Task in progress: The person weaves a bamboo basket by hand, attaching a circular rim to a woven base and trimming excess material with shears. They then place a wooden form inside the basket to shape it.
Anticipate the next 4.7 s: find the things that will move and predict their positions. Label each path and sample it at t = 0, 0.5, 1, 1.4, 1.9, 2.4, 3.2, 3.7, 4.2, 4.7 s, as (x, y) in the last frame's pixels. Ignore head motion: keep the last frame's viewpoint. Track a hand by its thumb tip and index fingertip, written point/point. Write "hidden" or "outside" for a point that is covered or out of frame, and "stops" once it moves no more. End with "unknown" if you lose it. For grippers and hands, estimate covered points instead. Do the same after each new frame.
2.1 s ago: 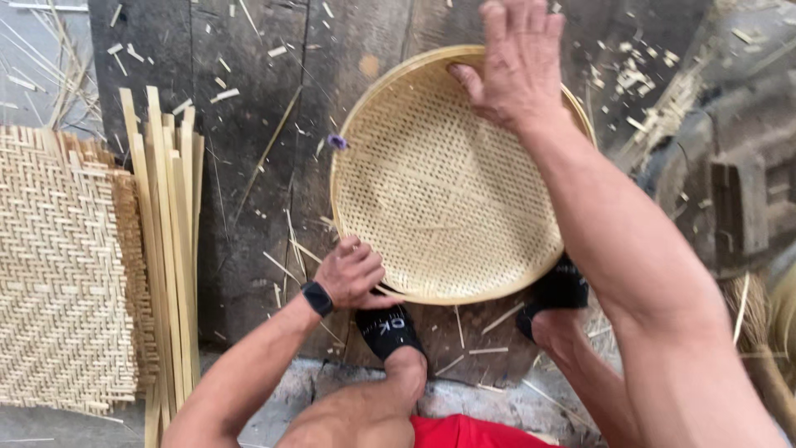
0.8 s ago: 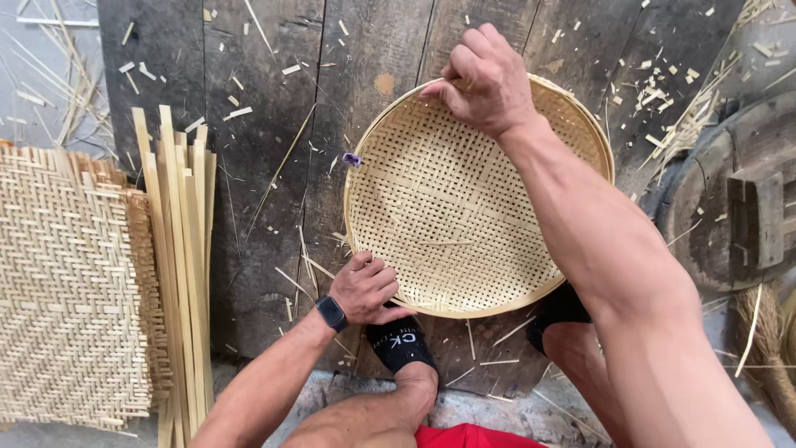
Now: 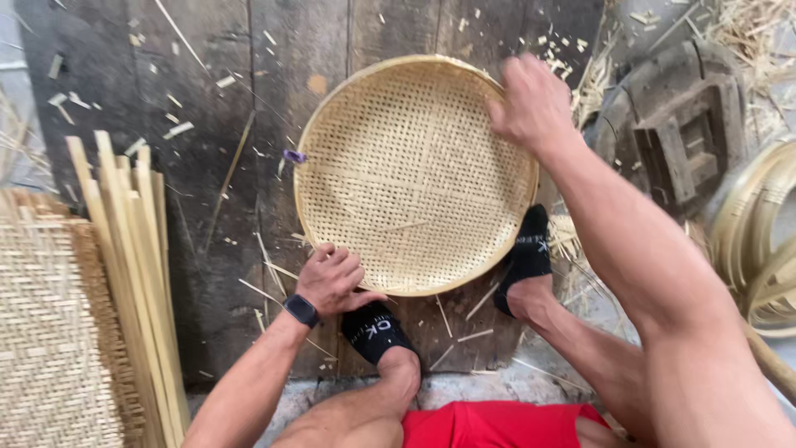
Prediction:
round woven bamboo basket: (417, 175) (412, 171) (413, 170) (415, 172) (416, 174) (430, 167) (436, 165) (440, 169) (435, 169) (433, 170)
small purple clip: (295, 157) (289, 157) (290, 158) (288, 154) (285, 150) (299, 183) (302, 182) (299, 188) (300, 178) (299, 180)
left hand: (383, 296)/(353, 279) (387, 294)/(356, 279) (390, 293)/(361, 276) (389, 292)/(360, 280) (385, 292)/(356, 277) (386, 292)/(377, 282) (375, 285)/(368, 271) (371, 283)/(358, 267) (365, 279)/(354, 262) (342, 255)/(339, 242)
right hand: (498, 102)/(518, 89) (524, 172)/(541, 170) (516, 180)/(538, 166) (435, 286)/(432, 282) (430, 284)/(434, 266) (397, 295)/(402, 280) (392, 291)/(392, 284) (389, 290)/(394, 289) (385, 286)/(391, 281) (400, 292)/(408, 279)

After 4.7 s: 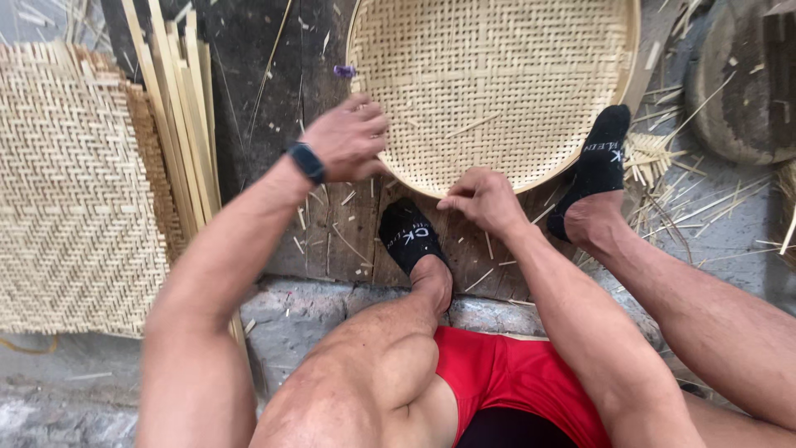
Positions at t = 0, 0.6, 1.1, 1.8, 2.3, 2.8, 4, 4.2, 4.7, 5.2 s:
round woven bamboo basket: (493, 65) (494, 69) (492, 67) (489, 66) (463, 58) (459, 48) (462, 47) (450, 40) (464, 38) (471, 34)
small purple clip: (345, 71) (354, 125) (352, 122) (352, 125) (317, 40) (316, 7) hidden hidden hidden hidden
left hand: (384, 161)/(382, 146) (401, 185)/(396, 182) (402, 182)/(400, 170) (384, 151)/(380, 157) (397, 168)/(397, 173) (377, 149)/(371, 157) (464, 206)/(452, 169) (476, 189)/(460, 174) (463, 184)/(448, 180) (464, 176)/(455, 173)
right hand: (442, 205)/(452, 194) (432, 199)/(432, 193) (429, 200)/(434, 193) (445, 203)/(458, 192) (505, 178)/(512, 179) (495, 171)/(493, 173) (523, 162)/(530, 134) (505, 175)/(510, 149) (502, 181)/(511, 157) (502, 176)/(517, 159)

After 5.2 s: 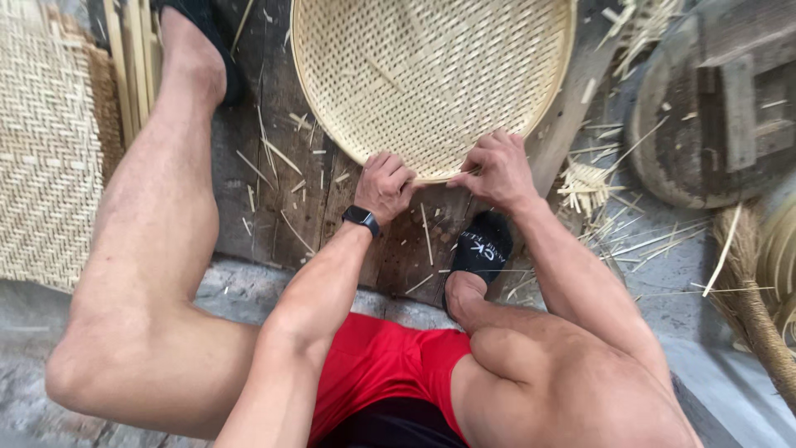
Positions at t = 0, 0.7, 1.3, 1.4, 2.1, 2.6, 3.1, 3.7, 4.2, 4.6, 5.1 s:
round woven bamboo basket: (433, 50) (451, 48) (452, 58) (453, 58) (443, 54) (448, 57) (457, 53) (494, 77) (504, 48) (498, 130) (447, 187)
small purple clip: hidden hidden hidden hidden (586, 48) (586, 74) (598, 65) (708, 72) outside (278, 70) hidden
left hand: (418, 183)/(409, 179) (411, 176)/(403, 166) (406, 194)/(407, 189) (433, 199)/(423, 189) (402, 177)/(391, 171) (426, 203)/(427, 182) (423, 189)/(424, 183) (485, 171)/(468, 126) (492, 182)/(464, 145) (538, 202)/(586, 104) (480, 223)/(511, 188)
right hand: (451, 187)/(467, 173) (448, 189)/(458, 177) (493, 182)/(491, 169) (488, 183)/(492, 173) (502, 189)/(500, 163) (487, 186)/(492, 178) (452, 178)/(457, 179) (505, 172)/(566, 122) (530, 212)/(661, 102) (605, 187)/(633, 116) (537, 247)/(536, 181)

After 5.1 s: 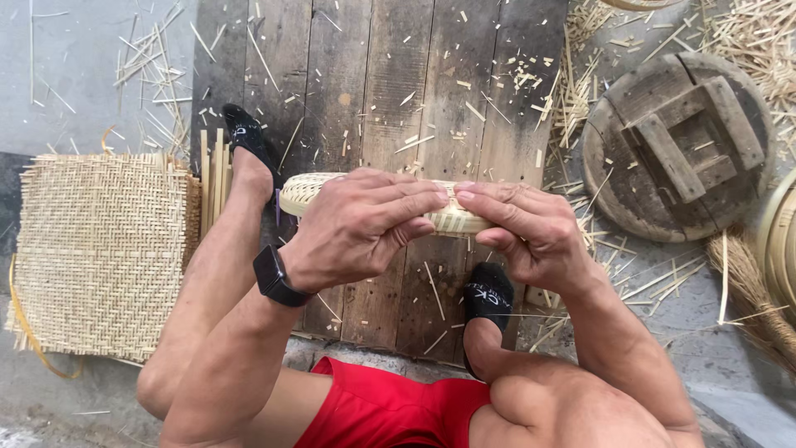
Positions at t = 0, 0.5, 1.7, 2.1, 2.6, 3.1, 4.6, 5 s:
round woven bamboo basket: (404, 204) (423, 203) (367, 224) (413, 230) (398, 239) (415, 255) (435, 254) (435, 254)
small purple clip: hidden hidden (255, 242) (320, 220) (314, 240) hidden hidden hidden
round wooden form with handle: (678, 146) (678, 146) (678, 146) (678, 146) (795, 148) (718, 111) (704, 126) (704, 126)
metal shears: hidden hidden hidden hidden (628, 144) (628, 144) (533, 183) (536, 178)
left hand: (430, 225)/(445, 199) (402, 256)/(434, 204) (285, 139)/(288, 125) (373, 149)/(375, 139) (339, 180)/(337, 164) (345, 179)/(350, 166) (412, 156)/(421, 149) (413, 156)/(421, 149)
right hand: (474, 239)/(465, 196) (452, 253)/(452, 200) (584, 197)/(614, 189) (638, 187)/(684, 178) outside (703, 127)/(727, 113) (561, 203)/(570, 192) (550, 200)/(569, 180)

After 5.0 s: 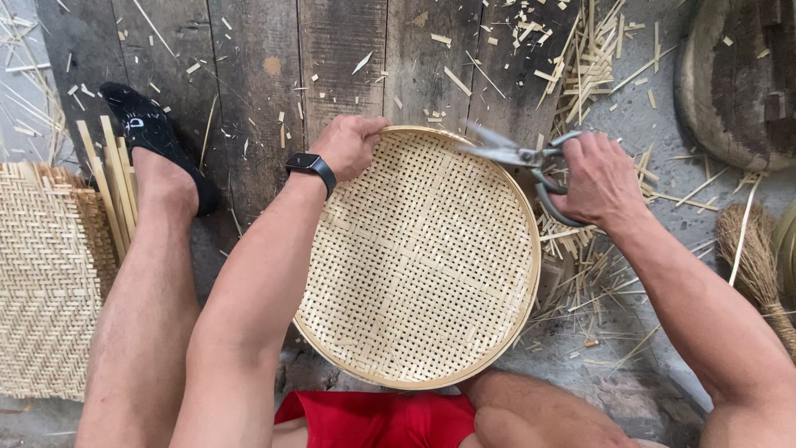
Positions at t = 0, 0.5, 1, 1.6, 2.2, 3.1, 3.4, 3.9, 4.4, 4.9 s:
round woven bamboo basket: (412, 256) (410, 256) (401, 229) (398, 230) (401, 228) (400, 228) (397, 224) (406, 127) (400, 122) (405, 119)
metal shears: (532, 162) (519, 160) (633, 150) (640, 168) stops
left hand: (377, 135)/(388, 121) (377, 134)/(389, 120) (360, 122)/(374, 115) (418, 124)/(421, 117) (423, 117)/(424, 117) (408, 118)/(413, 114) (480, 275)/(463, 253) (410, 253)/(406, 233) (433, 244)/(418, 240) (390, 246)/(381, 239)
right hand: (547, 183)/(572, 157) (553, 174)/(561, 162) (598, 190)/(637, 177) (468, 149)/(468, 146) (469, 142)/(476, 144) (471, 131)/(471, 139) (510, 212)/(511, 200) (502, 193)/(495, 192) (500, 190)/(502, 188) (426, 251)/(443, 242)

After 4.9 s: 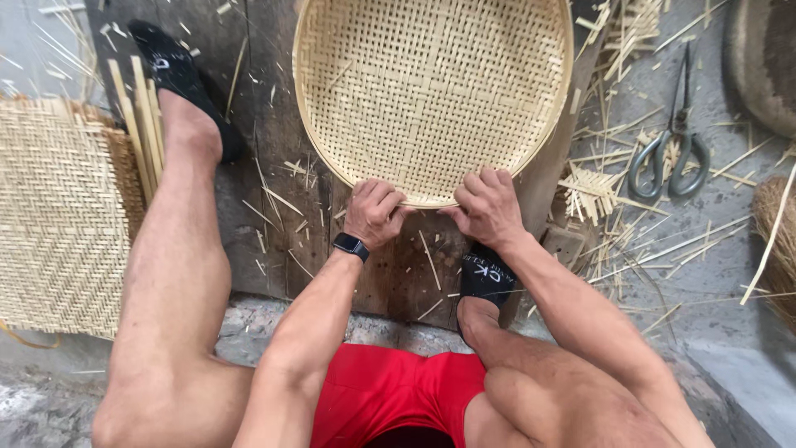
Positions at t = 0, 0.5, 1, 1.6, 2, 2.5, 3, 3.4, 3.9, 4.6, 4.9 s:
round woven bamboo basket: (433, 75) (431, 91) (417, 117) (421, 116) (417, 120) (408, 74) (334, 217) (330, 216) (321, 173) (387, 177) (401, 151)
small purple clip: hidden (549, 1) (546, 122) (548, 124) (543, 125) (579, 143) (550, 150) (527, 156) (497, 163) (641, 137) (673, 181)
left hand: (410, 207)/(401, 200) (360, 188)/(356, 177) (318, 153)/(308, 150) (297, 73)/(306, 86) (299, 64)/(314, 74) (224, 87)/(213, 43) (417, 273)/(394, 195) (406, 283)/(387, 222) (336, 228)/(308, 166) (336, 47)/(331, 43) (367, 24)/(354, 2)
right hand: (446, 213)/(464, 204) (485, 198)/(486, 184) (531, 139)/(546, 148) (526, 147)/(548, 130) (526, 152)/(546, 128) (634, 152)/(659, 64) (450, 267)/(442, 201) (429, 266)/(415, 212) (470, 195)/(516, 133) (636, 145)/(654, 129) (639, 180)/(677, 174)

